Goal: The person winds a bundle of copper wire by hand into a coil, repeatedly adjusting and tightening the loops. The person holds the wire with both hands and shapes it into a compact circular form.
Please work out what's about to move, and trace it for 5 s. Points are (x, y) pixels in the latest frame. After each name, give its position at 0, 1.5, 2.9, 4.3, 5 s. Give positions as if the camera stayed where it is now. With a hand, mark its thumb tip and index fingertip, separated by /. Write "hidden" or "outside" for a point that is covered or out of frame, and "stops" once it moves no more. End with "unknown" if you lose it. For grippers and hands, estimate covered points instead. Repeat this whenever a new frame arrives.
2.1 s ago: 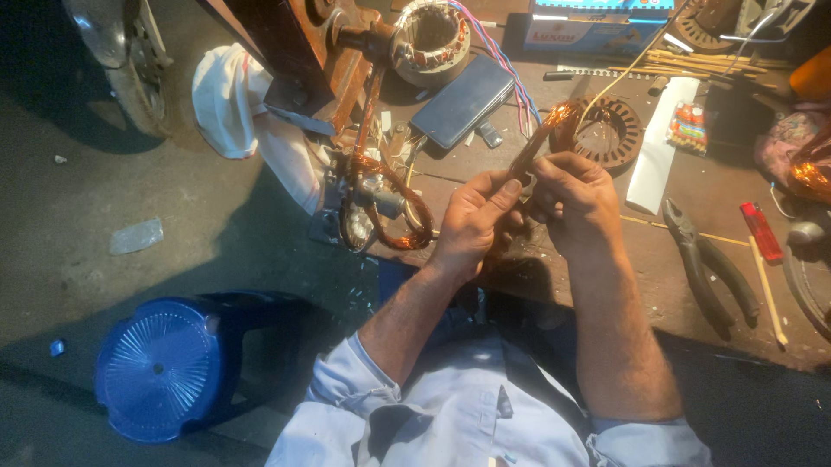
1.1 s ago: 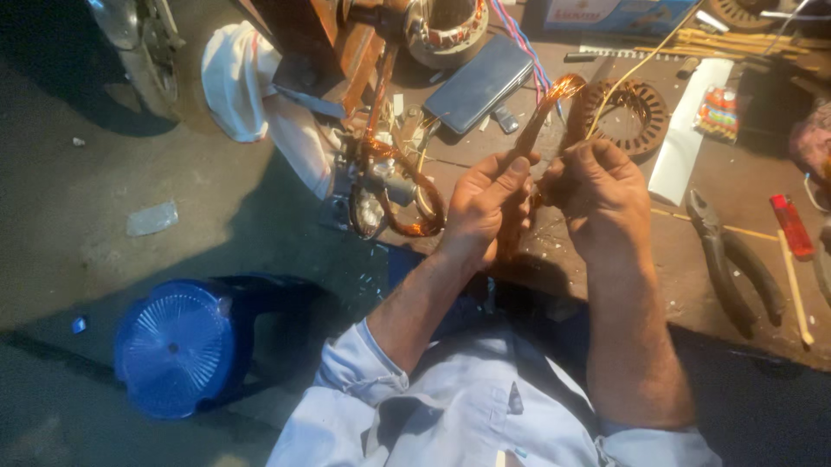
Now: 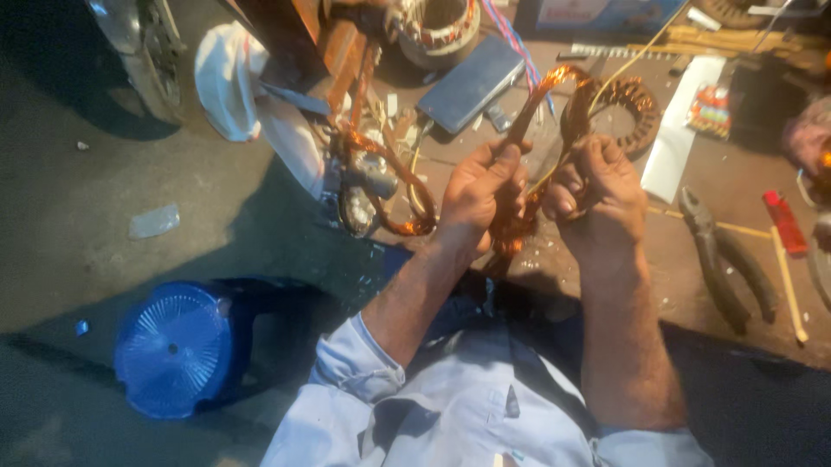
copper wire coil with yellow leads: (541, 158) (540, 157) (539, 182) (530, 180) (527, 178)
left hand: (513, 150)/(526, 148) (509, 152)/(523, 147) (519, 170)/(529, 169) (522, 200)/(517, 156) (519, 199)/(512, 153)
right hand: (601, 143)/(587, 155) (621, 151)/(607, 166) (552, 157)/(549, 159) (548, 189)/(541, 186) (560, 187)/(556, 181)

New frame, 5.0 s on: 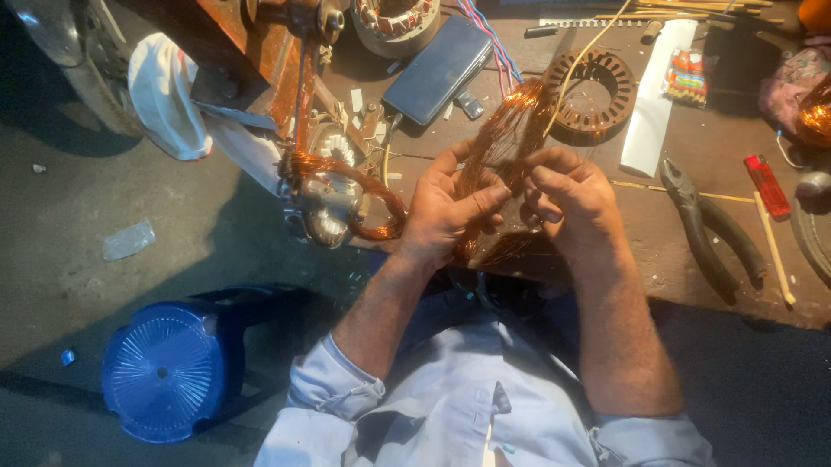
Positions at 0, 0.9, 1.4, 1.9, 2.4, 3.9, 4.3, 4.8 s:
left hand: (500, 190)/(489, 141) (491, 177)/(488, 142) (500, 179)/(494, 139) (500, 179)/(489, 138) (511, 196)/(499, 145) (503, 187)/(492, 139) (497, 182)/(495, 150) (496, 175)/(506, 154)
right hand: (541, 173)/(536, 167) (550, 171)/(545, 168) (543, 153)/(541, 152) (606, 149)/(592, 153) (555, 142)/(539, 145) (576, 139)/(567, 139) (593, 137)/(580, 144) (541, 168)/(535, 160)

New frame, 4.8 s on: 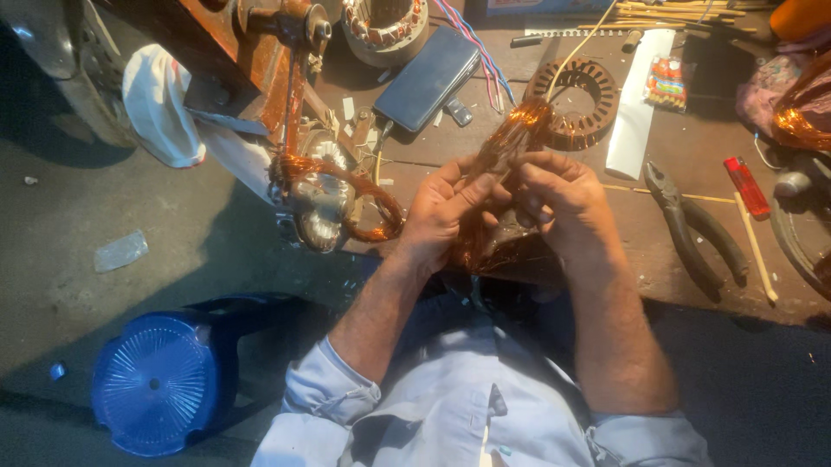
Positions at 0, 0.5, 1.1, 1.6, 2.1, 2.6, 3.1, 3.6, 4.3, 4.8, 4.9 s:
copper wire coil with yellow leads: (500, 179) (502, 169) (503, 155) (521, 88) (536, 44) (542, 28) (548, 37) stops
left hand: (486, 179)/(495, 159) (493, 164)/(493, 137) (483, 150)/(468, 118) (512, 92)/(491, 54) (533, 33)/outside (534, 13)/outside (528, 28)/outside (515, 23)/outside (526, 47)/outside stops
right hand: (529, 172)/(524, 164) (525, 153)/(522, 151) (554, 145)/(547, 146) (553, 66)/(533, 57) (546, 1)/(537, 7) outside (579, 3)/(575, 7) (575, 17)/(568, 23) (568, 29)/(562, 26) (565, 28)/(564, 27) (573, 28)/(568, 25)

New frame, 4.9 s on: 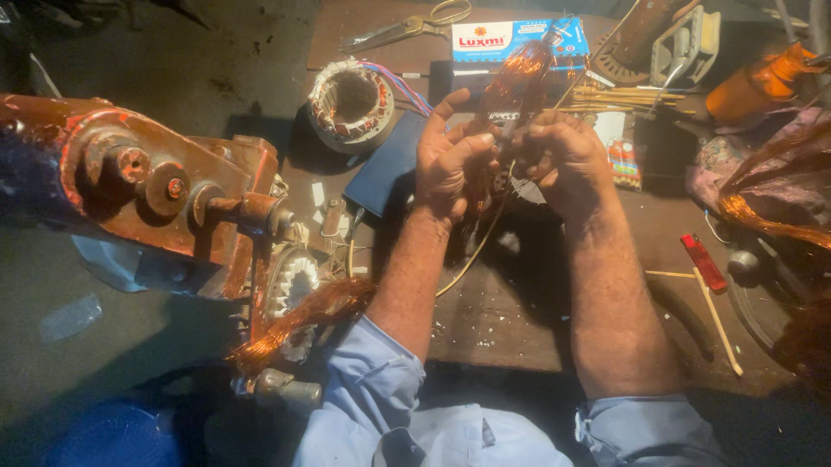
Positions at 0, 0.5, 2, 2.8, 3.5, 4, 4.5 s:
copper wire coil with yellow leads: (509, 127) (505, 134) (509, 140) stops
left hand: (489, 134)/(470, 82) (494, 141)/(475, 89) (486, 125)/(472, 87) (502, 141)/(479, 91) (485, 128)/(462, 84) (498, 149)/(462, 80) (490, 147)/(457, 82)
right hand: (536, 120)/(531, 118) (528, 122)/(517, 112) (540, 129)/(537, 126) (525, 127)/(524, 126) (521, 145)/(517, 140) (529, 135)/(524, 133) (527, 143)/(526, 145)

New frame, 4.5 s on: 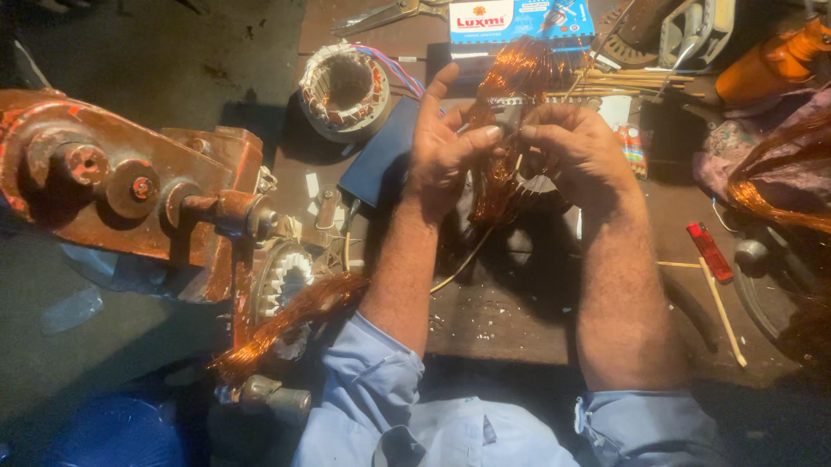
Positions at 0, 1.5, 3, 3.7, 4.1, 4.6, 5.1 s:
left hand: (489, 135)/(455, 66) (492, 138)/(443, 62) (486, 122)/(462, 63) (493, 128)/(481, 75) (479, 119)/(460, 72) (499, 132)/(478, 75) (489, 115)/(468, 72)
right hand: (528, 130)/(527, 131) (521, 144)/(522, 145) (562, 88)/(548, 99) (534, 112)/(531, 113) (565, 105)/(556, 108) (542, 106)/(536, 108) (548, 116)/(540, 107)

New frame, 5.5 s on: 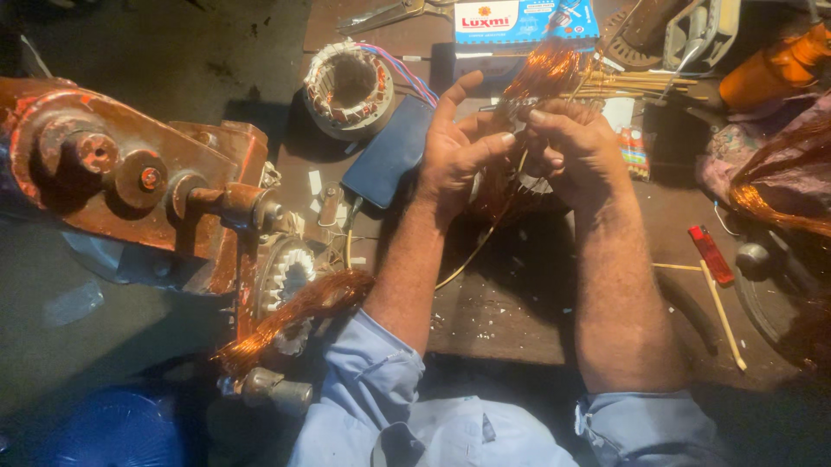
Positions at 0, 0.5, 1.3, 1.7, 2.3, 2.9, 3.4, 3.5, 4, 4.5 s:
left hand: (508, 139)/(480, 70) (493, 121)/(471, 76) (499, 124)/(477, 76) (492, 121)/(467, 72) (489, 119)/(465, 72) (498, 128)/(471, 74) (490, 118)/(469, 73) (493, 117)/(472, 71) (495, 127)/(472, 78) (506, 134)/(480, 79)
right hand: (539, 116)/(530, 117) (556, 114)/(549, 107) (544, 116)/(541, 118) (538, 127)/(532, 126) (527, 139)/(526, 136) (537, 112)/(531, 108) (557, 110)/(556, 107) (554, 111)/(554, 110) (529, 121)/(528, 118) (531, 116)/(535, 115)

